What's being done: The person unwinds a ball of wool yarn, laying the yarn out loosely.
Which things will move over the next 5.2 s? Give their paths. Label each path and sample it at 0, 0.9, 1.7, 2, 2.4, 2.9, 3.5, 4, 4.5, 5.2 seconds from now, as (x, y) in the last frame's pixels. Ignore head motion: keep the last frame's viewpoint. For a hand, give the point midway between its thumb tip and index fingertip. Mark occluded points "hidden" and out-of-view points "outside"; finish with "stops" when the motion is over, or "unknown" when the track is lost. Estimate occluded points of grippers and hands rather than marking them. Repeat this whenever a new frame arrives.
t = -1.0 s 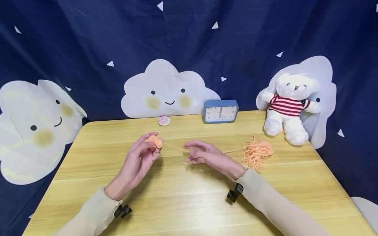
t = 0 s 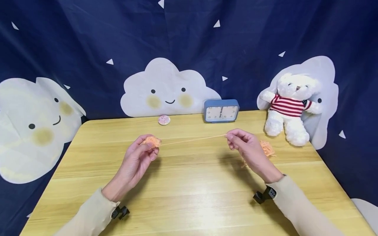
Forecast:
ball of peach wool yarn: (152, 142) (143, 140) (142, 138) (147, 139) (151, 140) (154, 139) (155, 141) (151, 141) (152, 141) (149, 146)
left hand: (151, 141) (142, 138) (140, 134) (145, 136) (149, 136) (152, 136) (155, 136) (153, 137) (150, 138) (148, 138)
right hand: (227, 137) (277, 133) (277, 146) (275, 143) (271, 133) (224, 138) (194, 147) (212, 141) (227, 141) (261, 134)

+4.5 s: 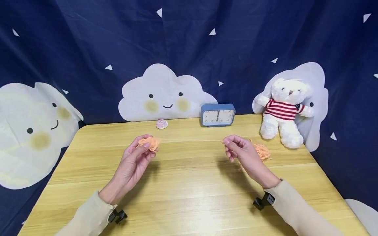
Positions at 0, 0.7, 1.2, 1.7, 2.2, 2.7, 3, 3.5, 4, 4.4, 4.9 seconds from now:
ball of peach wool yarn: (150, 144) (147, 148) (144, 146) (139, 146) (143, 144) (146, 145) (148, 145) (146, 150) (142, 151) (136, 153) (132, 154)
left hand: (148, 140) (146, 141) (143, 140) (137, 139) (146, 142) (150, 142) (151, 141) (149, 140) (141, 140) (134, 137) (135, 141)
right hand: (224, 143) (256, 136) (273, 138) (271, 146) (262, 139) (213, 145) (188, 156) (200, 156) (224, 146) (238, 142) (260, 135)

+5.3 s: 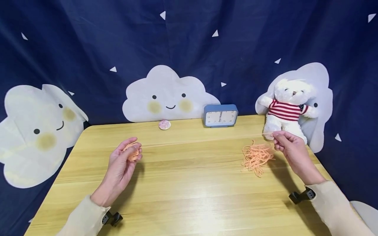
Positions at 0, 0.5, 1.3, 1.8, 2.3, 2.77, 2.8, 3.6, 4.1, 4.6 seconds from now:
ball of peach wool yarn: (133, 152) (138, 145) (141, 142) (144, 142) (145, 142) (146, 143) (146, 143) (144, 152) (150, 149) (143, 155)
left hand: (136, 142) (136, 141) (142, 140) (145, 137) (148, 136) (146, 137) (146, 137) (144, 140) (152, 144) (149, 143)
right hand: (273, 135) (287, 140) (273, 146) (249, 139) (194, 149) (194, 153) (195, 153) (240, 138) (252, 134) (254, 135)

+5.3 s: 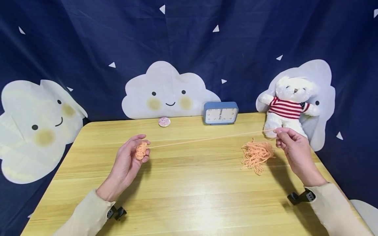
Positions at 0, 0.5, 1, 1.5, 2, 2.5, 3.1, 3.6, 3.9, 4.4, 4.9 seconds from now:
ball of peach wool yarn: (141, 151) (150, 143) (147, 148) (143, 150) (144, 148) (148, 147) (153, 144) (153, 145) (149, 143) (143, 142) (141, 142)
left hand: (142, 139) (145, 139) (144, 142) (146, 143) (147, 141) (151, 144) (155, 141) (153, 143) (150, 141) (143, 139) (140, 138)
right hand: (276, 132) (279, 130) (279, 131) (286, 131) (275, 140) (260, 137) (198, 152) (235, 138) (252, 138) (275, 138) (283, 138)

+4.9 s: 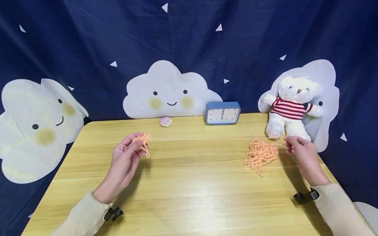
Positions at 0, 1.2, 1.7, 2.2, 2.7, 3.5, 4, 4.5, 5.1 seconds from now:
ball of peach wool yarn: (143, 142) (150, 141) stops
left hand: (141, 138) (148, 138) stops
right hand: (286, 139) (209, 149) (233, 142) (269, 136) (290, 137) (281, 142) (237, 141) (214, 151) (252, 137)

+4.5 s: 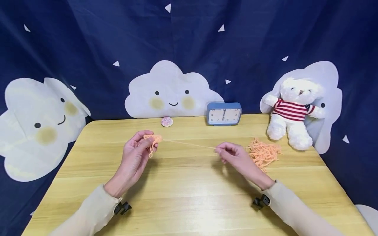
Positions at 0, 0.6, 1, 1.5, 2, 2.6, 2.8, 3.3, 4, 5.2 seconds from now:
ball of peach wool yarn: (153, 140) (150, 142) (148, 142) (145, 142) (146, 140) (148, 140) (150, 141) (153, 142) (147, 142) (144, 144)
left hand: (151, 136) (149, 137) (147, 137) (144, 136) (143, 135) (150, 133) (152, 135) (154, 136) (147, 136) (144, 137)
right hand: (215, 152) (254, 138) (276, 136) (294, 136) (282, 140) (260, 136) (231, 145) (194, 159) (228, 149) (285, 136)

